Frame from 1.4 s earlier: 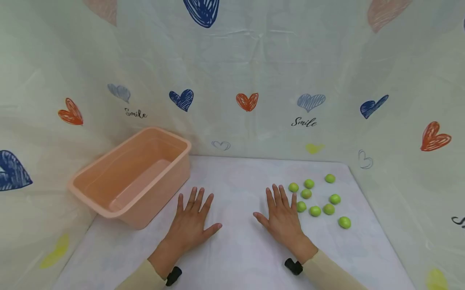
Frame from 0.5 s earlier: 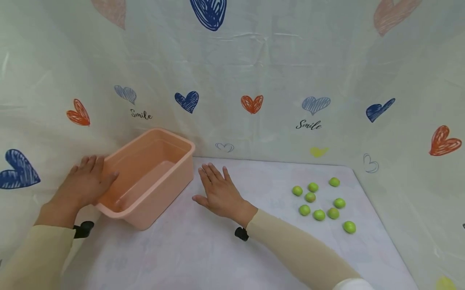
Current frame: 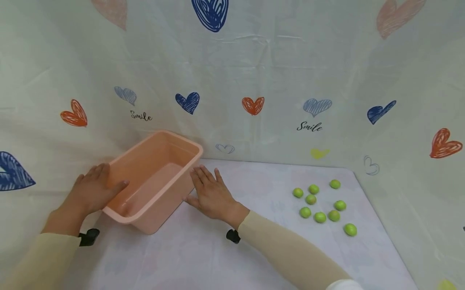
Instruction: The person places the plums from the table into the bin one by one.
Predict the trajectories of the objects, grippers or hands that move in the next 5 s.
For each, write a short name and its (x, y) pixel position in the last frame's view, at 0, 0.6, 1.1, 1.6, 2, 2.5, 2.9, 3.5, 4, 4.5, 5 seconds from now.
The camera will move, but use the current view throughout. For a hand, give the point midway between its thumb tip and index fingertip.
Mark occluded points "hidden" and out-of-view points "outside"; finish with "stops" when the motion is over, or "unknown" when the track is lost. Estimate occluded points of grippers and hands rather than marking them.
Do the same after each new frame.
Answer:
pink plastic bin: (151, 181) (195, 191) (227, 198) (240, 203) (239, 211) (240, 216) stops
green plum: (350, 230) (350, 230) (350, 230) (350, 230) (350, 230) (350, 230) (350, 230) (350, 230) (350, 230) (348, 226) (346, 215)
left hand: (109, 174) (158, 192) (196, 223) (207, 210) (209, 190) (211, 193) (209, 192) (207, 195) (206, 191) stops
right hand: (184, 185) (229, 174) (259, 167) (270, 175) (273, 182) (269, 183) (267, 184) (306, 183) (349, 209) (353, 229) (352, 218)

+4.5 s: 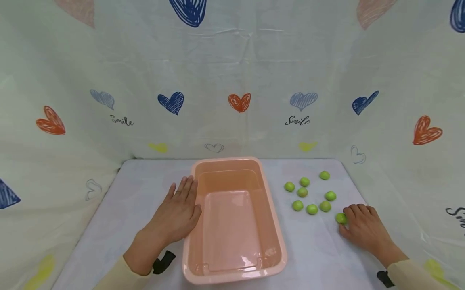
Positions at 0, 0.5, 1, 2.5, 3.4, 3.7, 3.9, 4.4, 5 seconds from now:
green plum: (341, 218) (339, 208) (324, 195) (250, 182) (225, 208) (225, 207) (224, 207) (228, 228) (228, 228)
right hand: (345, 221) (344, 210) (330, 198) (251, 183) (223, 210) (223, 208) (223, 208) (224, 206) (268, 179)

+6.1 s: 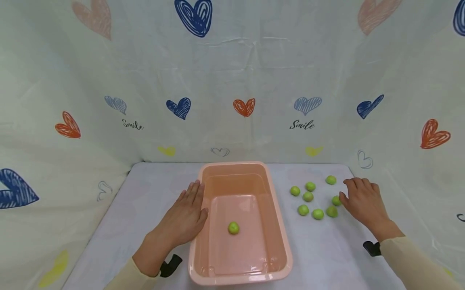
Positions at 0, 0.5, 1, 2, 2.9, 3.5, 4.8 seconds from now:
green plum: (336, 201) (336, 201) (336, 200) (342, 191) (315, 181) (286, 172) (239, 192)
right hand: (346, 190) (347, 200) (340, 204) (348, 195) (320, 183) (291, 173) (241, 194)

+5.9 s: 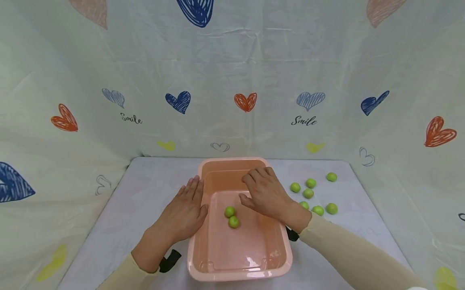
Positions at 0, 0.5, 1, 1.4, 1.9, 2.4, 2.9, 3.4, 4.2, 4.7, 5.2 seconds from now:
green plum: (331, 209) (331, 209) (332, 208) (332, 208) (332, 208) (334, 206) (336, 199) (330, 194) (315, 188) (301, 183) (285, 176)
right hand: (242, 188) (267, 178) (314, 186) (333, 198) (337, 208) (339, 209) (340, 203) (334, 197) (318, 191) (304, 185) (290, 178)

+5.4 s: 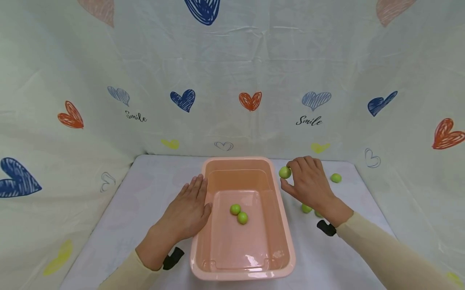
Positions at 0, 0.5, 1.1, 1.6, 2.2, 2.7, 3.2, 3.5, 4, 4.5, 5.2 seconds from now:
green plum: (285, 172) (259, 183) (240, 204) (236, 212) (242, 238) stops
green plum: (318, 214) (318, 214) (318, 214) (318, 214) (318, 214) (318, 214) (318, 214) (318, 214) (320, 213) (321, 211) (325, 206)
right hand: (288, 174) (260, 184) (237, 206) (234, 212) (233, 209) (235, 209) (248, 199) (270, 187) (307, 188) (321, 209) (330, 208)

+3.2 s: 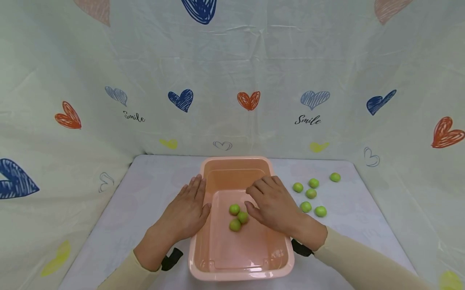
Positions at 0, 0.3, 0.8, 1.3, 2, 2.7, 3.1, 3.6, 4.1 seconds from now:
green plum: (320, 211) (320, 211) (320, 211) (319, 211) (324, 205) (323, 195) (318, 190) (307, 182) (292, 173)
right hand: (246, 199) (269, 187) (306, 188) (320, 209) (329, 207) (328, 196) (322, 192) (312, 183) (296, 173)

